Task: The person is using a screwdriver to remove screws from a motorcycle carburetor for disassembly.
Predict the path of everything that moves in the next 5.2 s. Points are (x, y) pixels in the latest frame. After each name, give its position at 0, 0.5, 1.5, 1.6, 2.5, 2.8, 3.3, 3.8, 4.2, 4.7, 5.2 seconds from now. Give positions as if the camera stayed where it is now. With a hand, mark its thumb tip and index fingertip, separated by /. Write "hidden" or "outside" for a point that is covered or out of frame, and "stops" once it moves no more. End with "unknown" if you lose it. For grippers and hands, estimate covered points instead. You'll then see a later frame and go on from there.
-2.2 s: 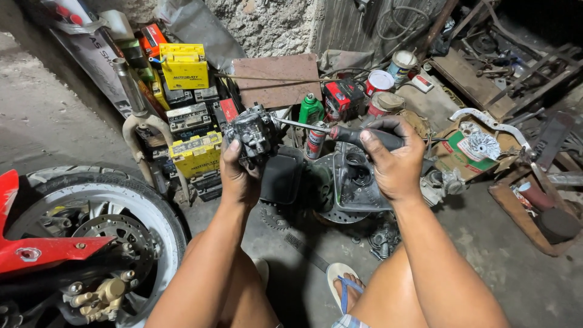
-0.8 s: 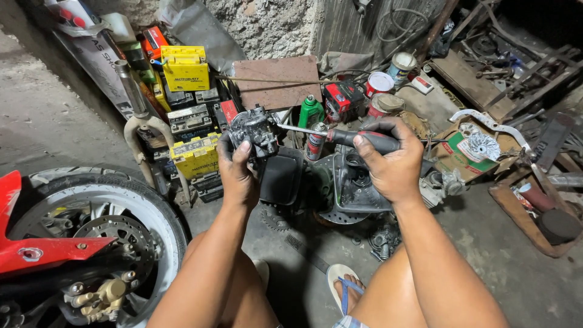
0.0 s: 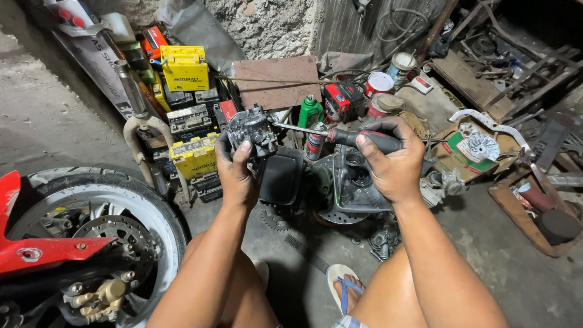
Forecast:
red and black screwdriver: (353, 138) (351, 146) (350, 139) (351, 139) (353, 154) (360, 156) (362, 157) (358, 160) (353, 156) (356, 148) (359, 146)
silver carburetor float bowl cover: (262, 130) (265, 131) (260, 130) (261, 129) (271, 134) (276, 135) (275, 135) (271, 134) (271, 134) (275, 132) (279, 129)
left hand: (246, 142)/(231, 132) (258, 148)/(213, 127) (243, 141)/(227, 130) (246, 142)/(222, 128) (268, 151)/(214, 125) (273, 153)/(219, 125) (273, 158)/(220, 128) (264, 156)/(219, 130) (266, 151)/(221, 130) (270, 147)/(224, 128) (275, 144)/(227, 127)
right hand: (357, 135)/(366, 129) (347, 150)/(362, 137) (351, 141)/(365, 132) (349, 142)/(363, 132) (368, 172)/(364, 148) (375, 159)/(371, 150) (392, 162)/(387, 143) (367, 174)/(393, 139) (357, 177)/(376, 145) (371, 153)/(375, 138) (369, 153)/(386, 132)

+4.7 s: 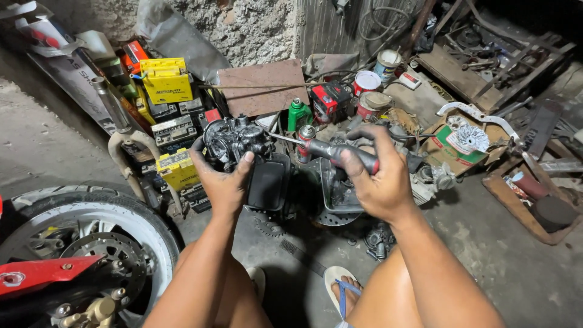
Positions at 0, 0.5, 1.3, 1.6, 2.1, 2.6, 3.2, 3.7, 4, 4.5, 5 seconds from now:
metal carburetor body: (232, 141) (235, 139) (240, 141) (241, 141) (242, 139) (245, 140) (248, 143) (248, 144) (250, 143) (248, 148) (258, 149)
red and black screwdriver: (330, 150) (332, 148) (337, 148) (335, 146) (333, 146) (338, 141) (340, 145) (339, 144) (338, 142) (350, 122) (343, 142)
silver carburetor float bowl cover: (254, 139) (258, 135) (262, 137) (262, 136) (263, 135) (265, 136) (267, 139) (262, 137) (260, 139) (249, 138) (258, 141)
left hand: (250, 154)/(203, 139) (253, 151)/(206, 137) (257, 151)/(213, 139) (258, 150)/(215, 139) (257, 147)/(215, 138) (261, 148)/(220, 138) (263, 151)/(220, 141) (260, 149)/(229, 142) (246, 145)/(231, 142) (233, 140)/(244, 140) (244, 147)/(247, 151)
right hand: (344, 155)/(349, 139) (342, 154)/(358, 132) (344, 155)/(359, 136) (356, 148)/(358, 135) (358, 145)/(352, 137) (342, 151)/(356, 127) (343, 151)/(358, 132) (352, 145)/(357, 137) (362, 136)/(365, 132) (380, 124)/(378, 126) (329, 162)/(336, 148)

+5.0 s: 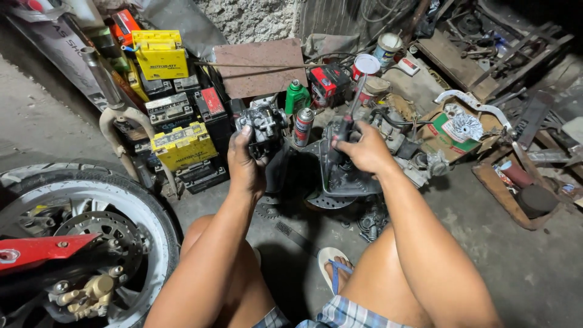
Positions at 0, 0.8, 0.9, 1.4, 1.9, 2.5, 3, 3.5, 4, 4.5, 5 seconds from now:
metal carburetor body: (261, 130) (264, 135) (266, 135) (272, 136) (288, 141) stops
red and black screwdriver: (345, 126) (338, 155) (334, 157) (328, 172) stops
silver carburetor float bowl cover: (261, 122) (267, 126) (268, 126) (275, 127) (292, 134) (291, 136) (289, 137) (288, 137) (291, 136) stops
left hand: (247, 127)/(249, 132) (255, 128)/(256, 129) (256, 127)/(258, 129) (264, 127)/(263, 129) (287, 132)/(280, 135) (282, 132)/(281, 138) (281, 129)/(292, 132) (280, 130)/(292, 132) (281, 131)/(290, 134) stops
right hand: (331, 146)/(338, 132) (331, 173)/(339, 168) (329, 173)/(339, 165) (310, 131)/(309, 126) (311, 131)/(312, 123) (313, 132)/(313, 125) (310, 135)/(310, 120) (311, 134)/(311, 119) (309, 134)/(310, 121) stops

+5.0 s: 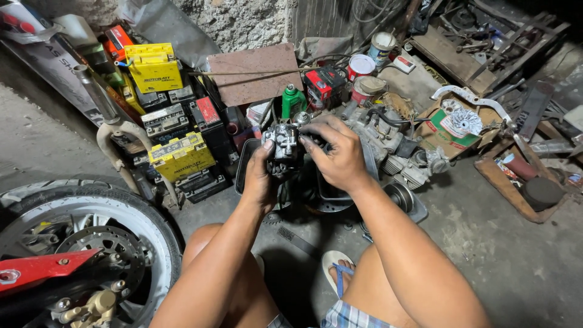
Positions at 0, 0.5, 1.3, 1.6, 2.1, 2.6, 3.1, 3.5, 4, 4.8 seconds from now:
metal carburetor body: (283, 150) (282, 150) (284, 148) (288, 148) (292, 157) (290, 150) (279, 147) (273, 146) stops
red and black screwdriver: (324, 175) (324, 175) (324, 175) (324, 175) (324, 175) (324, 175) (324, 175) (324, 175) (323, 174) (328, 157)
silver carburetor float bowl cover: (285, 141) (285, 140) (285, 134) (290, 134) (302, 147) (338, 143) (342, 182) (346, 189) stops
left hand: (276, 138)/(281, 142) (273, 137)/(277, 143) (275, 135)/(277, 141) (278, 135)/(277, 144) (274, 135)/(282, 142) (270, 133)/(286, 136) (259, 128)/(276, 134) (256, 128)/(272, 132) (261, 131)/(268, 137) (258, 130)/(262, 139)
right hand: (302, 137)/(301, 130) (341, 135)/(344, 130) (339, 121)/(343, 117) (291, 179)/(300, 111) (301, 168)/(305, 127) (337, 155)/(351, 138) (343, 188)/(354, 175) (331, 167)/(345, 164) (328, 175)/(331, 168) (329, 147)/(330, 145)

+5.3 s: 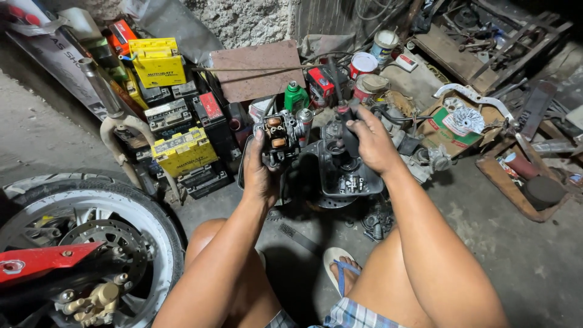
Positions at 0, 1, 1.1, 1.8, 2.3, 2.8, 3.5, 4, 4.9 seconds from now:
metal carburetor body: (278, 137) (267, 133) (266, 133) (276, 135) (278, 138) (268, 136) (262, 132) (260, 127) (273, 116)
red and black screwdriver: (347, 128) (343, 127) (342, 128) (337, 140) (338, 141) (340, 144) (347, 144) (358, 131) (395, 117)
left hand: (262, 122)/(270, 128) (240, 118)/(258, 115) (239, 120)/(258, 115) (248, 124)/(260, 125) (264, 131)/(260, 131) (267, 129)/(251, 129) (276, 132)/(243, 129) (287, 135)/(239, 118) (304, 121)/(248, 101)
right hand: (347, 125)/(336, 118) (342, 132)/(340, 117) (341, 135)/(341, 119) (340, 147)/(341, 133) (343, 149)/(343, 133) (345, 150)/(344, 135) (353, 151)/(352, 136) (374, 128)/(376, 110) (410, 103)/(410, 103)

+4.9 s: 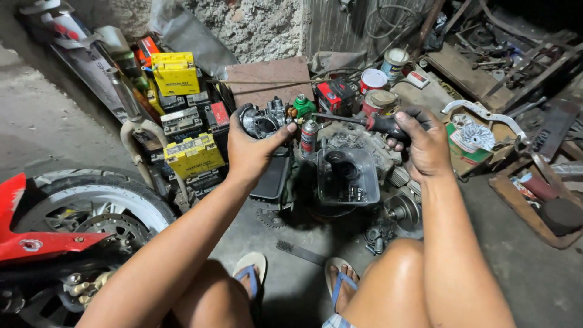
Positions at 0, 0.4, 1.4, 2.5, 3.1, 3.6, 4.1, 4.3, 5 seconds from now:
metal carburetor body: (268, 121) (264, 117) (256, 126) (251, 123) (251, 120) (248, 123) (247, 123) (248, 122) (262, 104)
red and black screwdriver: (381, 125) (363, 127) (355, 132) (353, 127) (352, 127) (347, 130) (344, 132) (343, 131) (354, 122)
left hand: (294, 126)/(247, 107) (293, 124)/(244, 102) (282, 135)/(234, 109) (278, 134)/(227, 104) (279, 129)/(232, 103) (275, 129)/(229, 108) (275, 132)/(224, 102) (275, 132)/(225, 103) (290, 120)/(243, 87)
right hand: (400, 113)/(402, 114) (378, 114)/(382, 114) (370, 120)/(374, 118) (367, 113)/(370, 110) (368, 118)/(371, 113) (359, 129)/(364, 117) (367, 109)/(357, 125) (362, 117)/(360, 121) (376, 110)/(373, 120)

